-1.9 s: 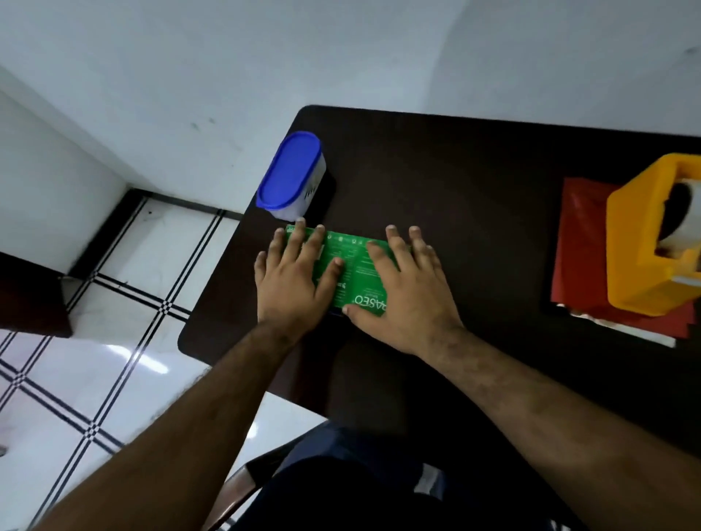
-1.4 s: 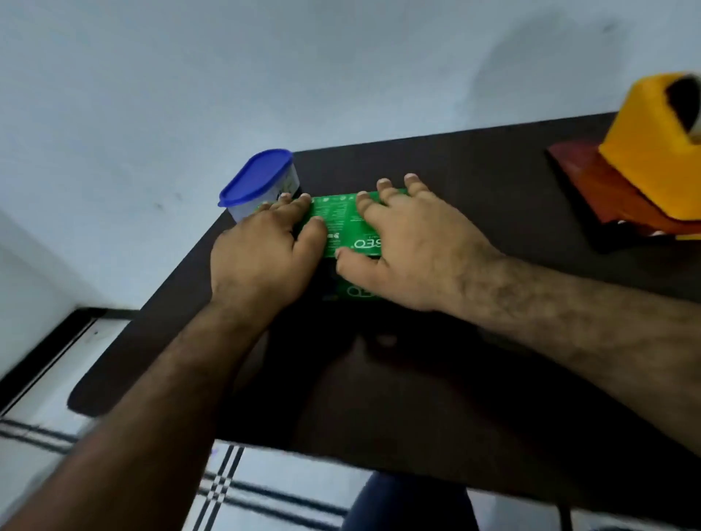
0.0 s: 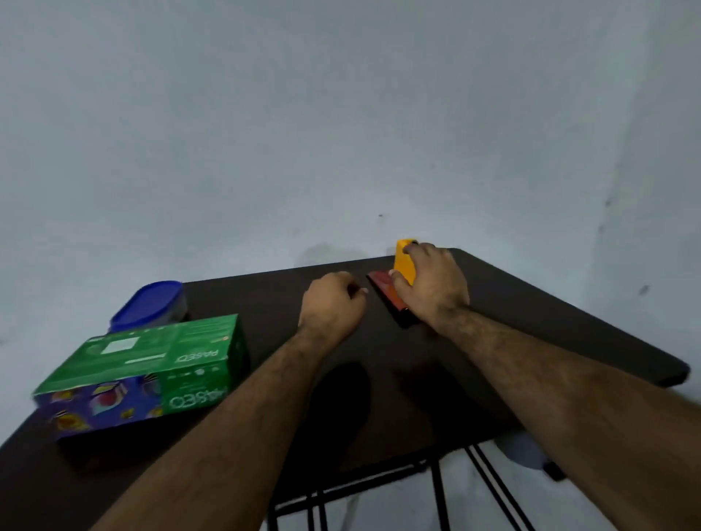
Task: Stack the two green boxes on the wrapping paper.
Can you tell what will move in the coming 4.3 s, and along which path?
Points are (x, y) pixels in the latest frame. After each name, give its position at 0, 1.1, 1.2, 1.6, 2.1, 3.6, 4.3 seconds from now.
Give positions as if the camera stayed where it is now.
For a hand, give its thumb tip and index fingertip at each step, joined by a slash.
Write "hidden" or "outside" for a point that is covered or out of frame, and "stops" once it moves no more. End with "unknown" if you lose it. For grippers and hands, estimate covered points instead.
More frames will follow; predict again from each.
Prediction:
red and silver wrapping paper: (386, 289) (397, 308) (391, 313) (367, 313) (346, 320) (344, 361) (335, 373)
yellow tape dispenser: (405, 261) (434, 270) (430, 271) (414, 277) (419, 281) stops
left hand: (364, 291)/(360, 293) (363, 307)/(361, 312) (355, 310)/(352, 317) (344, 304)/(340, 310) (302, 233)/(310, 241) (313, 249)/(308, 243) (311, 325)/(316, 304)
right hand: (392, 273)/(408, 254) (436, 276)/(459, 268) (432, 276)/(455, 269) (410, 288)/(446, 268) (345, 289)/(365, 236) (333, 357)/(330, 330) (319, 352)/(327, 327)

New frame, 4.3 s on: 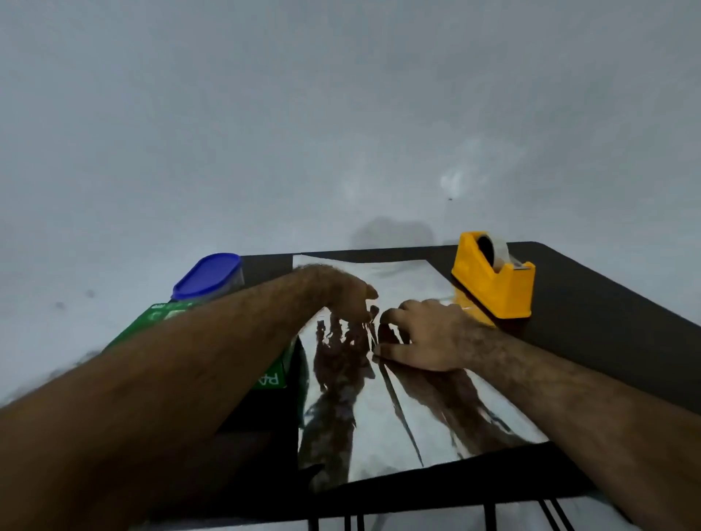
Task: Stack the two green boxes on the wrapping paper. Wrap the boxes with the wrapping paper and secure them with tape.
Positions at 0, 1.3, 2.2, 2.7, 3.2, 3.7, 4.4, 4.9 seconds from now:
green Paseo tissue box: (164, 317) (359, 271) (373, 298) stops
red and silver wrapping paper: (389, 372) (383, 386) (383, 386) (383, 386) (383, 386) (383, 386) (383, 386) (378, 377)
left hand: (366, 316)/(372, 293) (377, 293)/(362, 216) (336, 270)/(308, 248) (327, 312)/(306, 285) (318, 295)/(300, 279) (300, 250)/(304, 258) (305, 278)/(301, 271) (304, 283)/(293, 275)
right hand: (374, 348)/(384, 320) (325, 370)/(356, 372) (428, 264)/(436, 253) (438, 285)/(427, 281) (439, 278)/(434, 275) (419, 228)/(418, 240) (415, 255)/(406, 248) (420, 273)/(415, 255)

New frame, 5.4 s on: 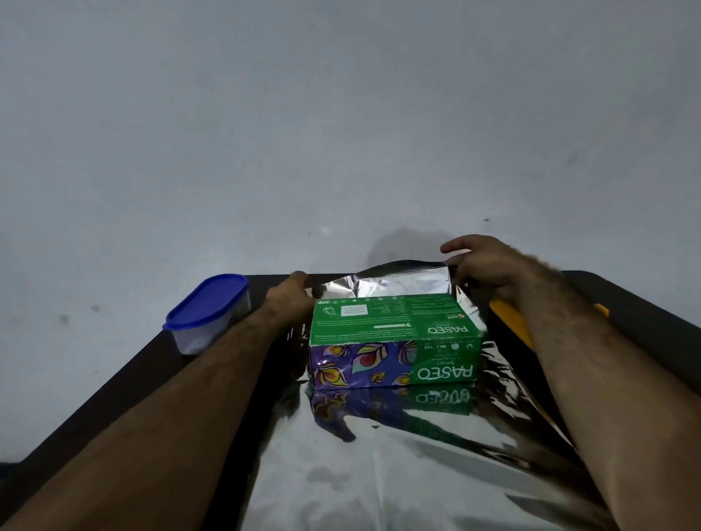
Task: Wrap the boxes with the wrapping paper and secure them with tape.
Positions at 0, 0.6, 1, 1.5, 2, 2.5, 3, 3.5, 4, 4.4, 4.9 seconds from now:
green Paseo tissue box: (393, 340) (393, 340) (393, 340) (385, 345) (387, 344) (392, 356) (389, 352) (387, 360) (387, 370) (381, 376) (381, 375)
red and silver wrapping paper: (400, 427) (399, 424) (397, 435) (394, 446) (396, 443) (402, 450) (394, 448) (390, 453) (391, 455) (392, 452) (393, 447)
left hand: (332, 303)/(314, 289) (306, 286)/(313, 282) (292, 302)/(307, 291) (298, 274)/(300, 301) (346, 296)/(350, 276) (377, 356)/(364, 315) (369, 348)/(366, 308) (364, 354)/(364, 304) (366, 359)/(368, 323) (344, 364)/(357, 316) (326, 361)/(349, 318)
right hand: (464, 283)/(443, 256) (485, 274)/(456, 273) (431, 345)/(394, 292) (391, 338)/(399, 279) (425, 300)/(411, 291) (422, 368)/(406, 314) (414, 364)/(408, 312) (410, 361)/(407, 324) (410, 360)/(408, 325) (419, 360)/(410, 319) (444, 395)/(433, 312)

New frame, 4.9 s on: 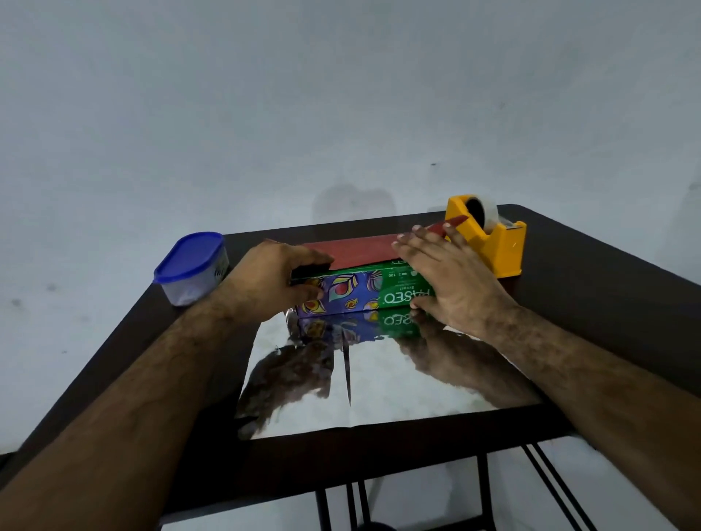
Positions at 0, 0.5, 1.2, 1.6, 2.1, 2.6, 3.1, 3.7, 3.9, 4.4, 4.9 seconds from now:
left hand: (315, 291)/(329, 254) (304, 287)/(325, 259) (304, 292)/(318, 260) (302, 289)/(316, 259) (305, 290)/(319, 262) (306, 290)/(318, 267) (336, 287)/(336, 262) (349, 280)/(352, 277) stops
right hand: (411, 306)/(399, 241) (402, 299)/(399, 253) (411, 304)/(406, 243) (426, 305)/(421, 231) (401, 317)/(396, 252) (395, 275)/(390, 258) (395, 277)/(391, 262) (393, 279)/(394, 260) (424, 222)/(431, 218) (502, 218)/(515, 223) (506, 224)/(506, 220)

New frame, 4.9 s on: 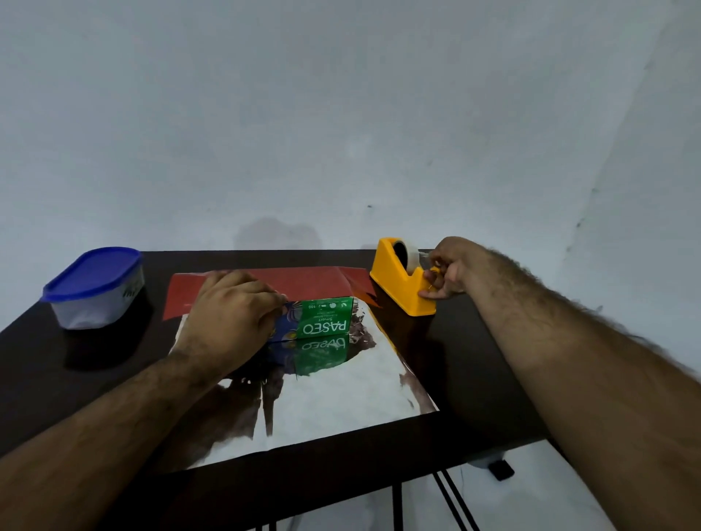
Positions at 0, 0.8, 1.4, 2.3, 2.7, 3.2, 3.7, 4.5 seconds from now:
red and silver wrapping paper: (298, 374) (297, 374) (296, 374) (274, 381) (263, 382) stops
left hand: (275, 309)/(279, 305) (273, 310)/(278, 304) (272, 309)/(278, 300) (269, 310)/(263, 258) (267, 306)/(257, 271) stops
right hand: (424, 267)/(425, 264) (434, 273)/(430, 269) (423, 303)/(439, 300) (281, 295)/(317, 283) (274, 301)/(294, 305) (273, 303)/(277, 309) (275, 299)/(273, 304) (277, 302)/(279, 312)

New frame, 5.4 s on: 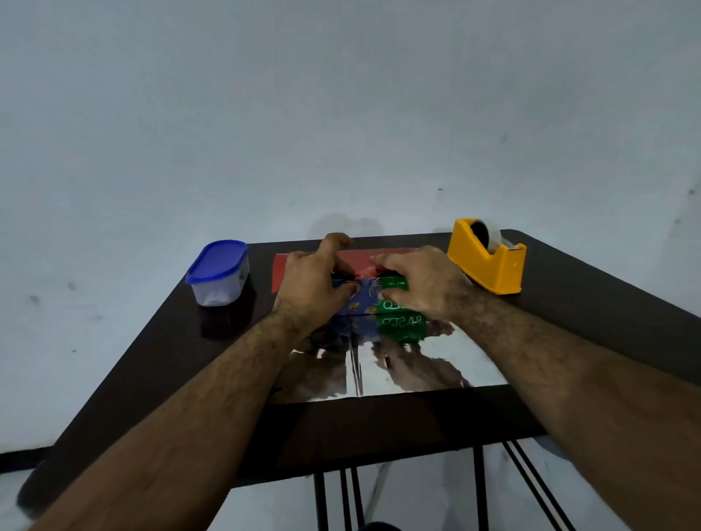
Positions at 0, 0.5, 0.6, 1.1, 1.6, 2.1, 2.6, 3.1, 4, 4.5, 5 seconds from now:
left hand: (353, 288)/(348, 243) (353, 282)/(351, 256) (354, 282)/(352, 257) (356, 286)/(363, 273) (358, 288)/(344, 236) (361, 281)/(343, 230) (368, 286)/(354, 233) (475, 275)/(474, 264) (508, 256)/(488, 250) (502, 260)/(492, 249) (480, 211)/(474, 215)
right hand: (379, 293)/(373, 252) (374, 287)/(370, 266) (368, 287)/(370, 269) (370, 287)/(373, 272) (381, 293)/(399, 247) (363, 328)/(390, 247) (370, 305)/(399, 250) (515, 230)/(530, 237) (524, 251)/(531, 246) (529, 261)/(532, 261) (480, 199)/(480, 199)

